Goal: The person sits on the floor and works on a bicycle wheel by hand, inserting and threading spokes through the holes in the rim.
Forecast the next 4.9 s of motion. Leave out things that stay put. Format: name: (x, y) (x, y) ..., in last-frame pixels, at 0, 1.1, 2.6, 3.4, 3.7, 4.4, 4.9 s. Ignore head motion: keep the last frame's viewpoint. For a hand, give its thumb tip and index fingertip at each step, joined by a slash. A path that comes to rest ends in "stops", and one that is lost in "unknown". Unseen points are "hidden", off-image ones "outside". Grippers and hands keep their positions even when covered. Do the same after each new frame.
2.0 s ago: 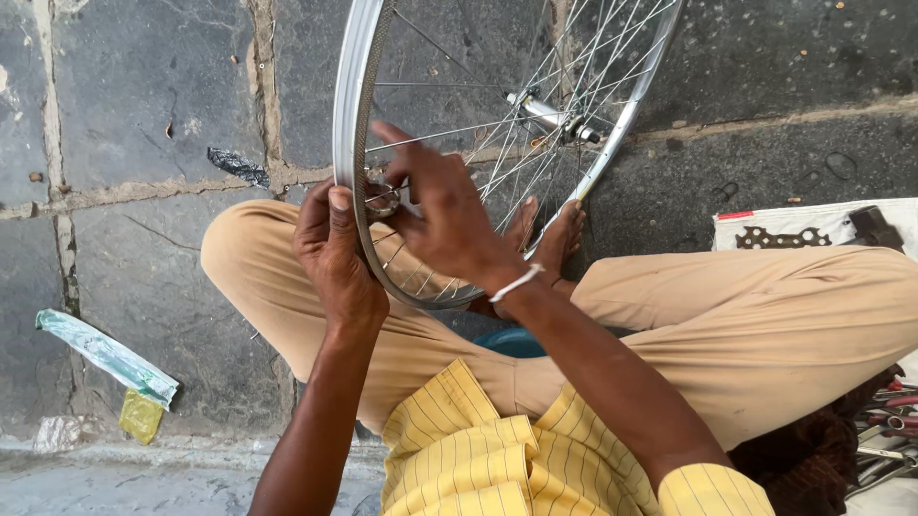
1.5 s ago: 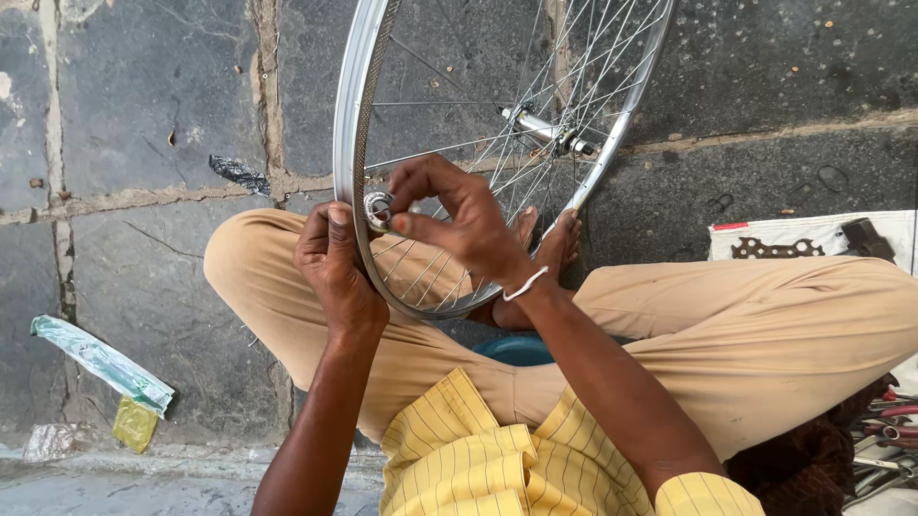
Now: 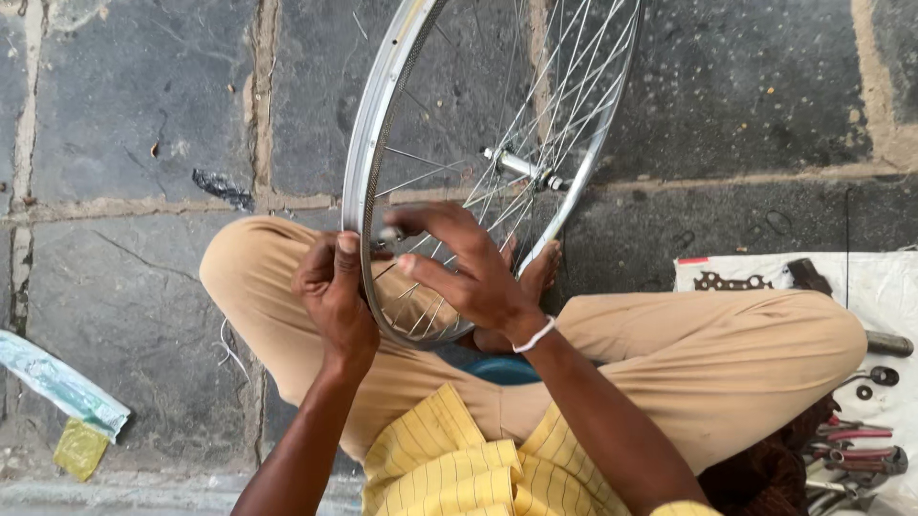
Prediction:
small round metal spoke wrench: (389, 236) (377, 244) (362, 231) (361, 236) (364, 239) (411, 235) (381, 255)
left hand: (344, 237)/(370, 253) (342, 242)/(362, 242) (324, 241)/(337, 236) (323, 237)/(339, 229) (328, 243)/(343, 240) (344, 233)/(363, 259) (343, 255)/(357, 250)
right hand: (406, 263)/(398, 225) (393, 284)/(381, 231) (367, 255)/(360, 204) (359, 256)/(359, 208) (363, 250)/(365, 212) (406, 248)/(412, 218) (386, 270)/(368, 232)

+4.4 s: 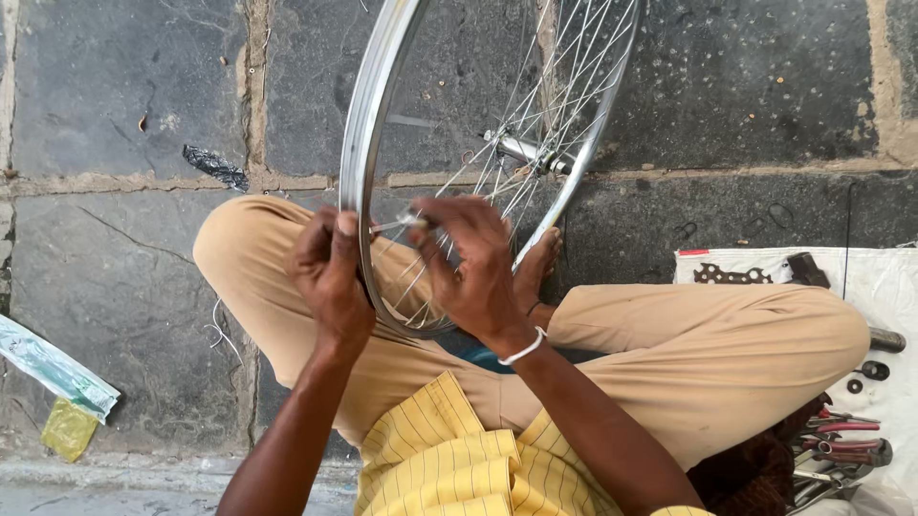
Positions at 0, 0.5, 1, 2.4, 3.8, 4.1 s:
silver spoked bicycle wheel: (519, 149) (518, 148) (507, 149) (517, 152) (501, 160) (507, 148)
small round metal spoke wrench: (413, 219) (381, 240) (381, 242) (375, 235) (424, 202) (375, 223)
left hand: (343, 216)/(362, 243) (342, 240)/(356, 234) (343, 242)/(357, 246) (337, 236)/(349, 248) (324, 196)/(346, 231) (337, 224)/(357, 235)
right hand: (407, 233)/(414, 202) (385, 255)/(367, 216) (382, 268)/(384, 221) (380, 263)/(364, 215) (415, 231)/(435, 193) (393, 255)/(382, 205)

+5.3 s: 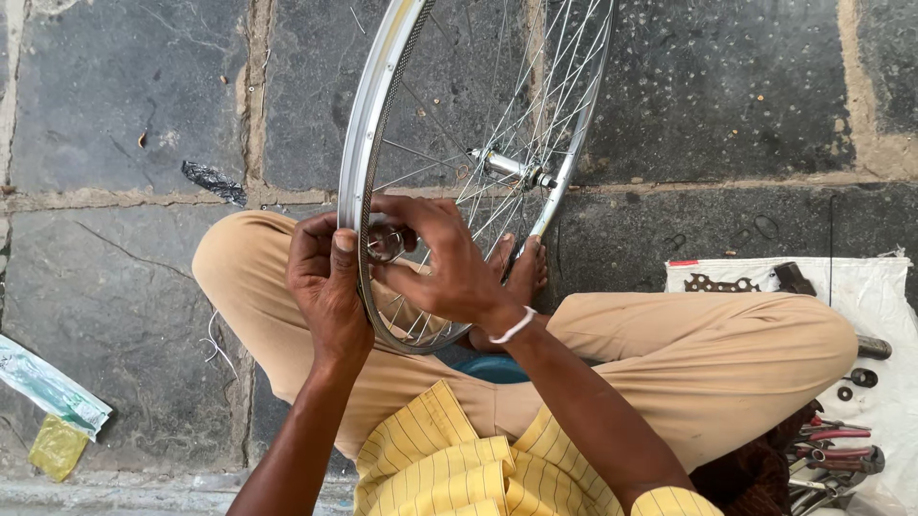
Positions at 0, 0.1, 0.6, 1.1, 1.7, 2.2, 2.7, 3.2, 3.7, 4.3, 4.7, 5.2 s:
small round metal spoke wrench: (383, 241) (380, 236) (383, 224) (366, 225) (372, 224) (366, 227) (424, 229) (394, 248) (391, 247) (392, 247) (383, 242) (376, 237)
left hand: (343, 235)/(347, 222) (337, 225)/(347, 217) (339, 233)/(352, 236) (335, 232)/(346, 219) (340, 226)/(353, 218) (338, 234)/(345, 222) (351, 224)/(368, 255) (355, 254)/(363, 237) (352, 247)/(367, 244) (352, 243)/(367, 249) (308, 223)/(353, 240) (337, 237)/(349, 239)
right hand: (380, 273)/(375, 209) (391, 273)/(383, 234) (385, 263)/(379, 204) (387, 277)/(383, 216) (368, 242)/(378, 196) (388, 277)/(378, 217) (411, 247)/(418, 215) (402, 263)/(394, 214) (399, 271)/(400, 226) (395, 268)/(395, 220) (388, 263)/(391, 246) (393, 253)/(375, 215)

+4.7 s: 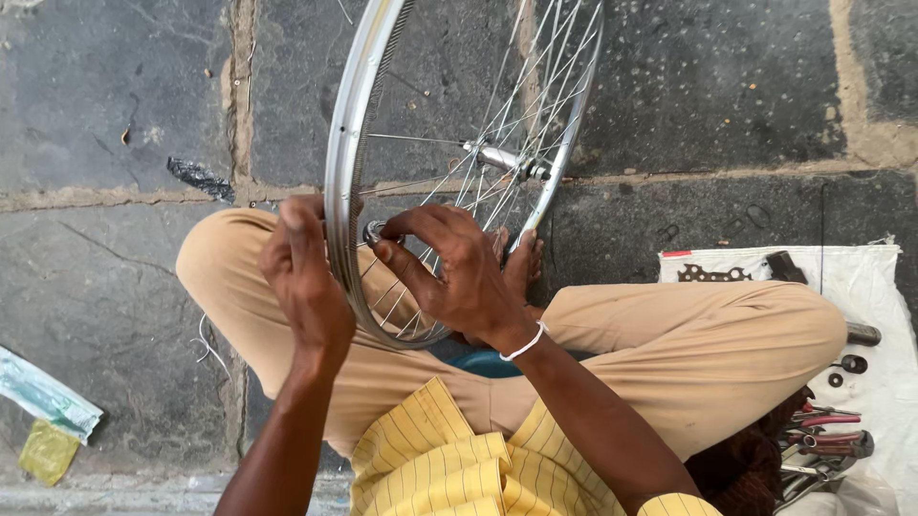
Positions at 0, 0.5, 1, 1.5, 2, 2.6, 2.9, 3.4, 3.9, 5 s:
silver spoked bicycle wheel: (498, 158) (510, 151) (510, 147) (507, 154) (503, 149) (508, 155) (510, 153) (508, 153) (504, 157) (514, 147)
small round metal spoke wrench: (374, 232) (367, 227) (367, 231) (367, 228) (390, 217) (375, 219) (383, 223) (378, 219) (416, 188) (356, 205)
left hand: (293, 214)/(343, 230) (326, 228)/(340, 230) (329, 232)/(335, 223) (329, 229)/(329, 217) (333, 215)/(363, 239) (329, 213)/(350, 226) (342, 230)/(346, 213) (333, 213)/(351, 224) (331, 156)/(352, 204) (328, 221)/(338, 203)
right hand: (380, 254)/(383, 236) (384, 244)/(365, 204) (362, 242)/(374, 204) (373, 277)/(361, 212) (391, 250)/(387, 205) (372, 247)/(364, 207) (381, 237)/(383, 184) (399, 242)/(395, 208) (404, 210)/(411, 187) (360, 242)/(365, 186)

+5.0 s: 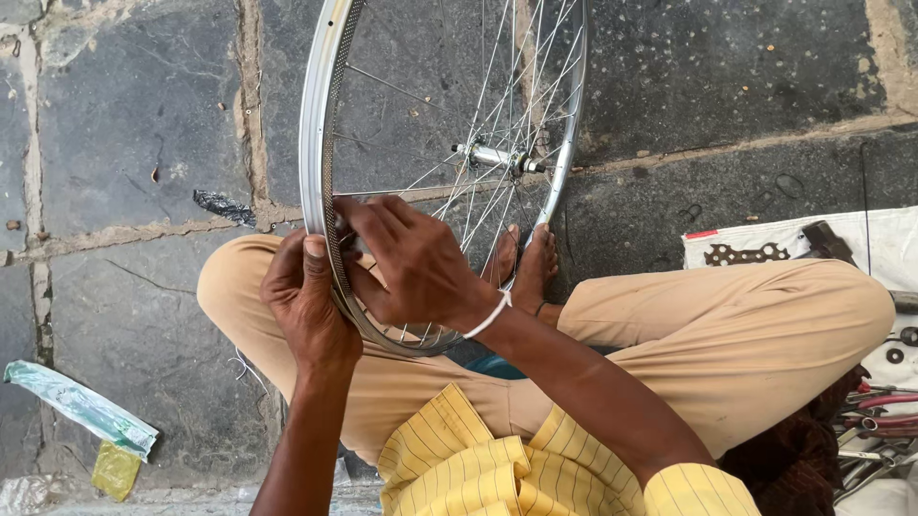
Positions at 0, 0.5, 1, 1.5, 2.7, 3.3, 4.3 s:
small round metal spoke wrench: (341, 226) (353, 233) (341, 224) (354, 237) (410, 223) (361, 249) (362, 252)
left hand: (316, 245)/(327, 226) (314, 244)/(316, 221) (315, 246)/(328, 231) (316, 249)/(322, 233) (322, 223)/(356, 242) (318, 250)/(334, 267) (324, 252)/(340, 256)
right hand: (350, 261)/(347, 208) (358, 257)/(369, 238) (357, 260)/(354, 207) (363, 263)/(365, 233) (399, 235)/(400, 203) (376, 277)/(375, 264) (377, 289)/(375, 256)

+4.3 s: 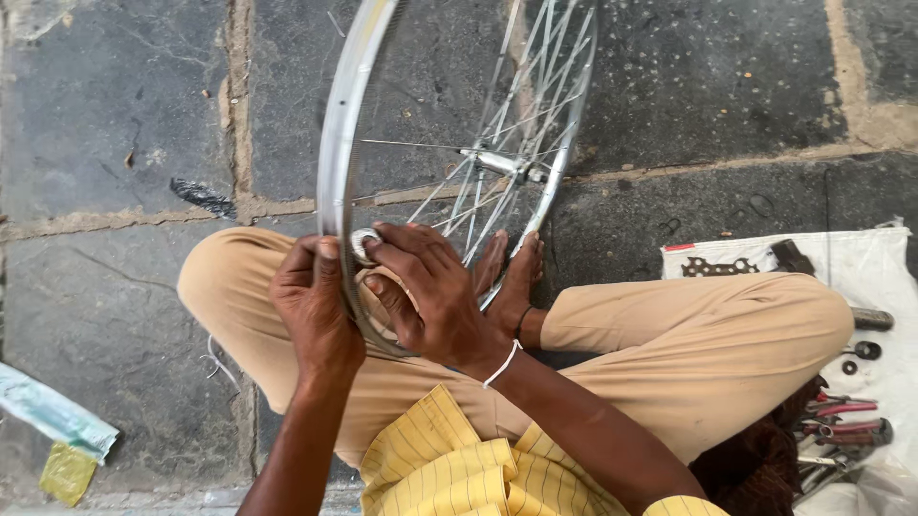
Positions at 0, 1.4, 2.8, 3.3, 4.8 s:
left hand: (323, 243)/(338, 248) (336, 251)/(357, 250) (342, 256)/(368, 245) (332, 250)/(348, 241) (315, 254)/(328, 252)
right hand: (378, 284)/(379, 250) (376, 276)/(389, 243) (379, 277)/(384, 260) (373, 269)/(377, 245) (355, 277)/(335, 225)

